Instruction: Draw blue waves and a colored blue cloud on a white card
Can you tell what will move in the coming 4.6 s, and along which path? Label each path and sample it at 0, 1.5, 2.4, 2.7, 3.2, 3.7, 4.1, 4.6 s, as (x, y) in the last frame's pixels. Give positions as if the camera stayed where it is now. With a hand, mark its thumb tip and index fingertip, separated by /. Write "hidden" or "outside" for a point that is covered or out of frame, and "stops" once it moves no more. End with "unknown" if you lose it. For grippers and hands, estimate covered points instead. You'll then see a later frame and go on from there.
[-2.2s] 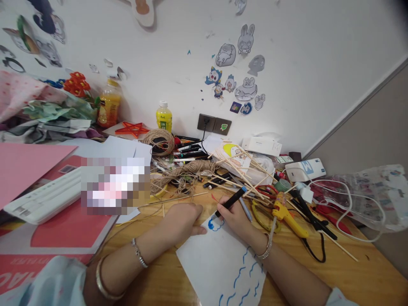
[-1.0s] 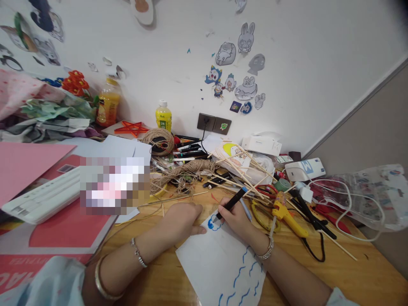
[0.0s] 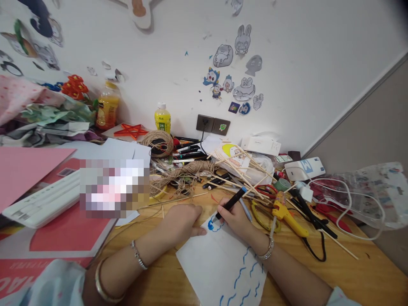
black marker with blue end: (231, 203) (230, 203) (229, 204) (229, 203) (229, 204) (230, 203) (230, 203) (242, 206)

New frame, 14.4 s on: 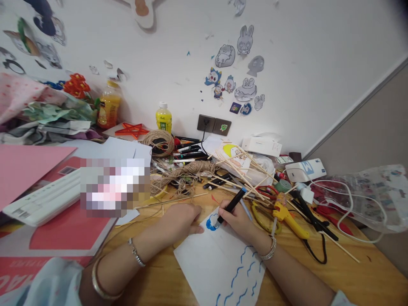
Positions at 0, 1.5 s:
right hand: (217, 210)/(221, 217) (221, 205)/(219, 208)

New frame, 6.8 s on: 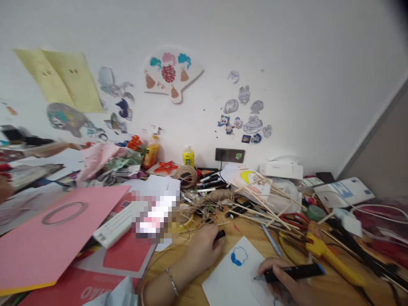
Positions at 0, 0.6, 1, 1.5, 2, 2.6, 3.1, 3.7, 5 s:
black marker with blue end: (291, 273) (286, 256) (302, 248) (297, 246) (268, 250) stops
white card with blue drawings: (238, 281) (238, 281) (257, 297) (258, 304) outside stops
black marker cap: (220, 235) (229, 243) (232, 252) (233, 250) (234, 255) (234, 257) stops
left hand: (219, 242)/(221, 244) (233, 264)/(236, 243) (233, 279)/(241, 247) (235, 279)/(243, 249) (234, 282)/(243, 253) (235, 283)/(245, 255) (235, 285)/(244, 260) stops
right hand: (273, 268)/(261, 280) (264, 251)/(257, 262) (278, 233)/(271, 236) (272, 237)/(271, 243) (248, 252)/(255, 261) stops

